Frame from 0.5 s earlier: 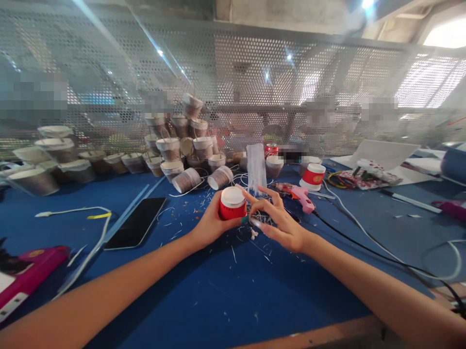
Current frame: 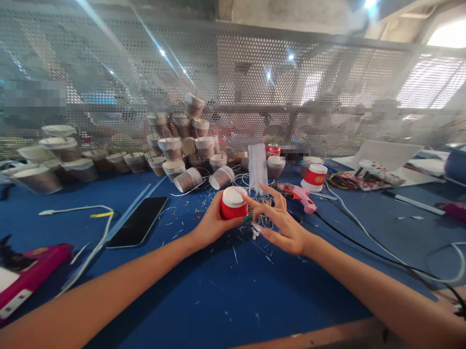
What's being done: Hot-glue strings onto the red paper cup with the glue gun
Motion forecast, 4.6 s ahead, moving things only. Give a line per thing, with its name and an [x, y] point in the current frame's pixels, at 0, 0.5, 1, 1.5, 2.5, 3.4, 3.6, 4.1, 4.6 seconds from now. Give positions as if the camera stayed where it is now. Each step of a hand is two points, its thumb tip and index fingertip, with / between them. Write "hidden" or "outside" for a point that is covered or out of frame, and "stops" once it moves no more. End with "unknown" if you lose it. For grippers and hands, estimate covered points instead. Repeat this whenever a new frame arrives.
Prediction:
left hand: [246, 219]/[238, 194] [245, 217]/[237, 192] [241, 209]/[232, 190] [240, 208]/[231, 190] [241, 210]/[230, 188] [242, 218]/[234, 192] [242, 218]/[234, 192] [244, 219]/[235, 192] [243, 216]/[235, 190]
right hand: [260, 233]/[254, 223] [258, 236]/[248, 222] [266, 206]/[280, 197] [257, 212]/[257, 207] [260, 210]/[267, 211] [267, 214]/[266, 202] [261, 225]/[264, 213] [259, 226]/[258, 217] [256, 230]/[250, 220]

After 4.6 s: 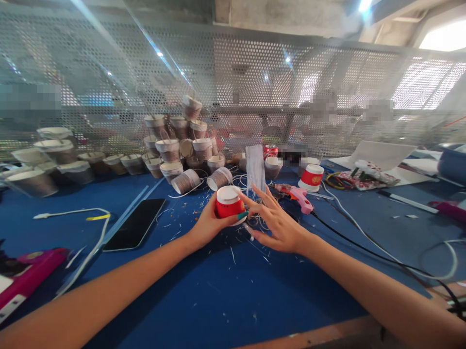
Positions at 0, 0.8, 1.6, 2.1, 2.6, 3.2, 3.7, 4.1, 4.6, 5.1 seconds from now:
left hand: [240, 217]/[233, 192] [241, 220]/[233, 194] [241, 220]/[235, 195] [242, 223]/[237, 197] [239, 218]/[236, 197] [239, 212]/[231, 193] [240, 216]/[229, 191] [236, 214]/[228, 191] [226, 209]/[232, 199] [236, 218]/[232, 198]
right hand: [253, 231]/[247, 222] [250, 231]/[247, 217] [247, 235]/[243, 226] [246, 234]/[245, 224] [242, 248]/[240, 237] [256, 215]/[245, 216] [254, 224]/[255, 221] [252, 220]/[258, 220] [258, 205]/[262, 218] [257, 211]/[268, 221]

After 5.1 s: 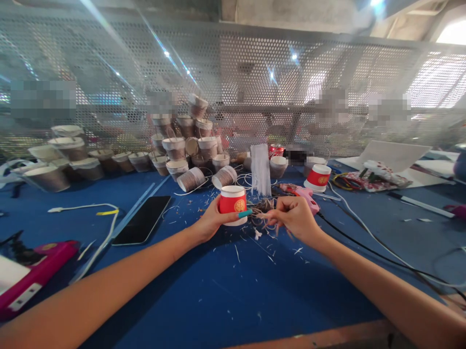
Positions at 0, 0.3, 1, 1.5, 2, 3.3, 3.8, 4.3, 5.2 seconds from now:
pink hot glue gun: [304, 196] [304, 196] [304, 196] [300, 192] [307, 178] [276, 187] stops
right hand: [263, 210]/[274, 220] [267, 210]/[249, 215] [259, 208]/[256, 214] [293, 195]/[312, 190] [299, 185]/[306, 187] [272, 200]/[285, 195] stops

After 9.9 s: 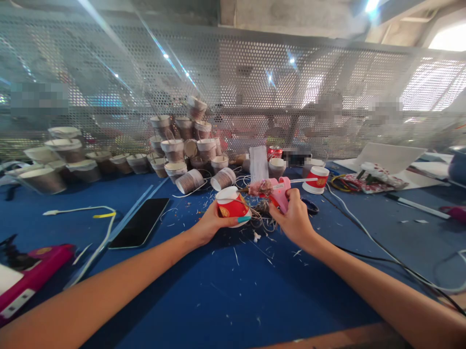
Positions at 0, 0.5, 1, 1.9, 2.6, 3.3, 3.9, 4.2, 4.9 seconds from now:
red and white paper cup: [232, 206] [232, 205] [232, 204] [235, 207] [236, 207] [239, 210] [241, 214] [241, 214] [244, 217]
pink hot glue gun: [276, 190] [274, 190] [286, 187] hidden [296, 198] [310, 203] stops
left hand: [241, 221]/[237, 197] [242, 221]/[238, 195] [241, 218]/[232, 194] [241, 223]/[237, 198] [241, 223]/[237, 198] [249, 230]/[244, 202] [249, 234]/[246, 204] [249, 235]/[247, 206] [250, 240]/[251, 206]
right hand: [272, 203]/[285, 200] [271, 204]/[285, 201] [280, 195]/[292, 196] unknown

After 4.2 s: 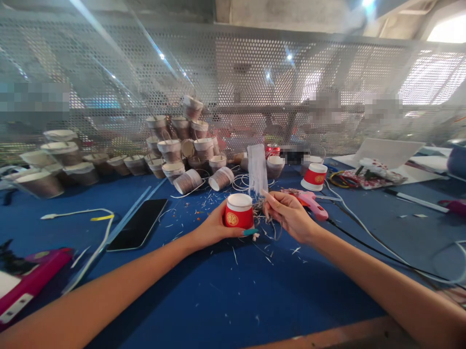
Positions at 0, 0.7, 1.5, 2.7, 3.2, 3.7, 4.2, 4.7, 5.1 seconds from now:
red and white paper cup: [239, 213] [241, 216] [244, 220] [235, 211] [232, 204] [226, 203] [229, 204] stops
pink hot glue gun: [307, 201] [307, 201] [307, 201] [307, 201] [298, 196] [290, 192] [277, 186] [272, 190] [272, 190]
left hand: [247, 234]/[244, 205] [248, 239]/[248, 205] [250, 245]/[252, 208] [242, 229]/[237, 199] [241, 223]/[234, 193] [231, 214]/[235, 199] [235, 216]/[235, 199] stops
right hand: [266, 195]/[268, 210] [260, 199]/[266, 212] [258, 202]/[263, 214] [269, 194]/[259, 212] [289, 197]/[311, 191] unknown

